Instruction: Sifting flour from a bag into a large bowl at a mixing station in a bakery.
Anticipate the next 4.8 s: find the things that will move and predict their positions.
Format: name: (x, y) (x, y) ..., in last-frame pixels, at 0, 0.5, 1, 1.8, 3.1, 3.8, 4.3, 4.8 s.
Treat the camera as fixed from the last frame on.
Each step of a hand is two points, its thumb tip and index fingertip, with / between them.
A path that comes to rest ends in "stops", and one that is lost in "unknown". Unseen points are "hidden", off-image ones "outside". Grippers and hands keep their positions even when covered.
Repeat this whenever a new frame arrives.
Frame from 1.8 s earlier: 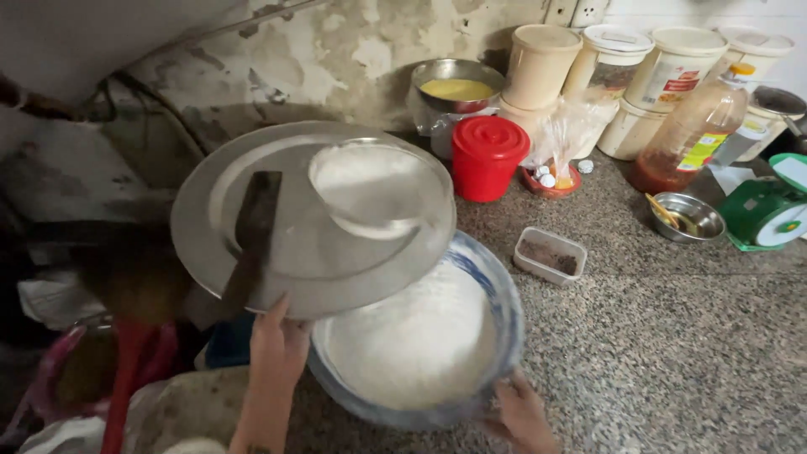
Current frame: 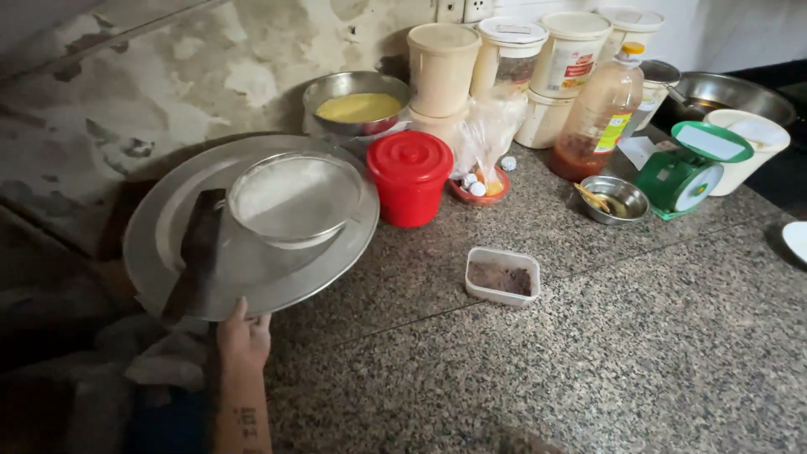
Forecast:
round metal tray with sieve and cleaver: (252, 227) (246, 207) (244, 204) hidden hidden hidden hidden hidden
left hand: (239, 301)/(242, 298) (199, 276)/(212, 278) (255, 314)/(276, 316) outside outside outside outside outside

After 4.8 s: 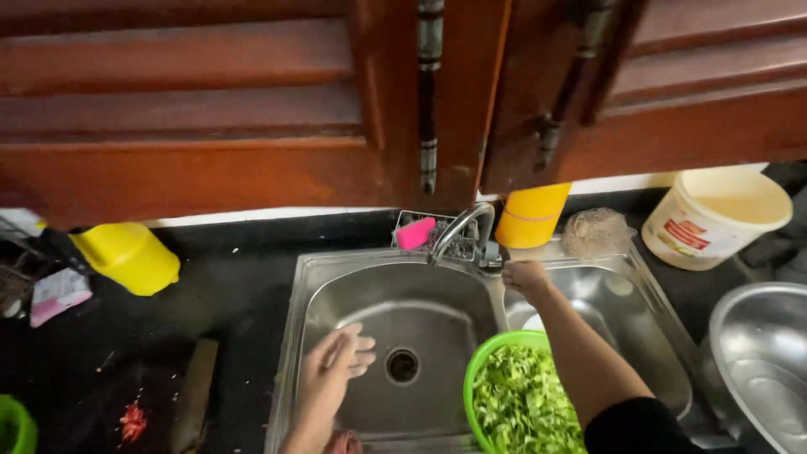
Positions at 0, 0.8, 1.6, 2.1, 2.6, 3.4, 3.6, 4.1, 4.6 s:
chrome faucet handle: (493, 265) (484, 257) (471, 251) stops
left hand: (351, 338)/(362, 329) (427, 277)/(438, 279) (438, 261)/(451, 269) (427, 255)/(433, 259) (444, 256)/(443, 257) (442, 258)/(448, 259) (446, 263)/(442, 262) (425, 262)/(421, 261) (405, 256)/(409, 257)
right hand: (510, 267)/(501, 264) (491, 262)/(487, 262) (466, 269)/(469, 279) (448, 263)/(453, 273) (453, 266)/(459, 278) (453, 258)/(459, 271) (451, 259)/(458, 271) (445, 261)/(453, 275) (434, 256)/(442, 270)

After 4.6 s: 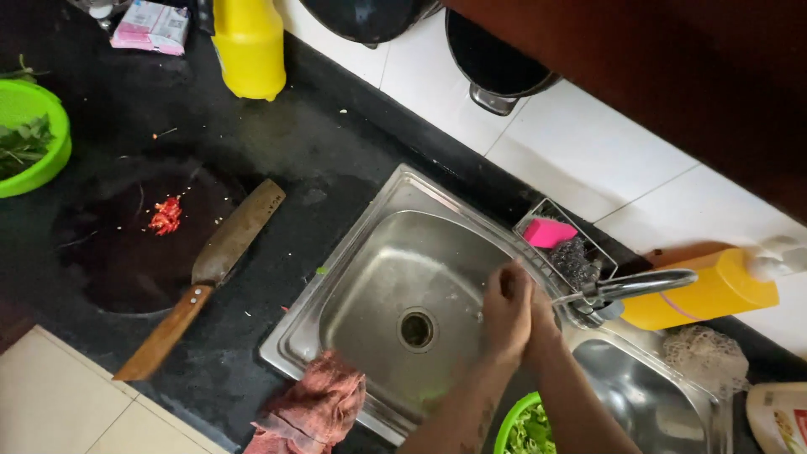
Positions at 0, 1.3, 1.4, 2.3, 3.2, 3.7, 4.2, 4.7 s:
left hand: (527, 268)/(519, 266) (556, 292)/(538, 264) (550, 315)/(531, 280) (547, 279)/(544, 287) (572, 308)/(557, 292) (554, 283)/(533, 279) (538, 288)/(525, 303) (481, 311)/(475, 313)
right hand: (527, 272)/(525, 292) (517, 299)/(514, 269) (517, 309)/(519, 290) (540, 293)/(535, 292) (542, 279)/(530, 284) (532, 274)/(511, 274) (577, 323)/(566, 325) (586, 317)/(579, 312)

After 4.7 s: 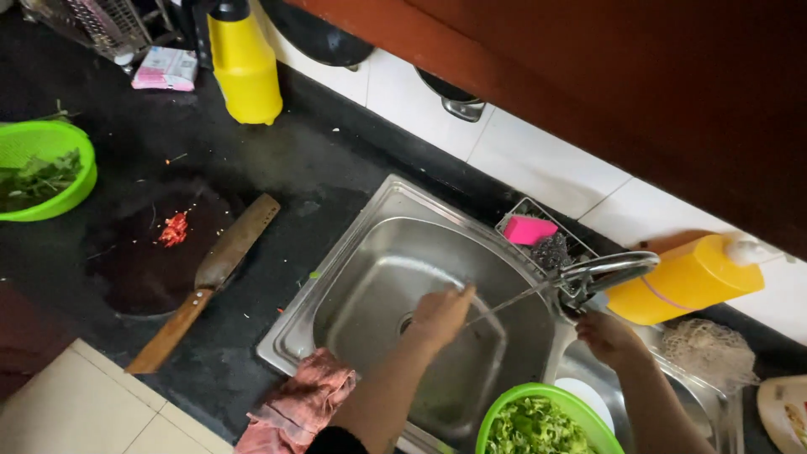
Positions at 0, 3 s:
left hand: (463, 306)/(458, 309) outside
right hand: (580, 314)/(574, 310) outside

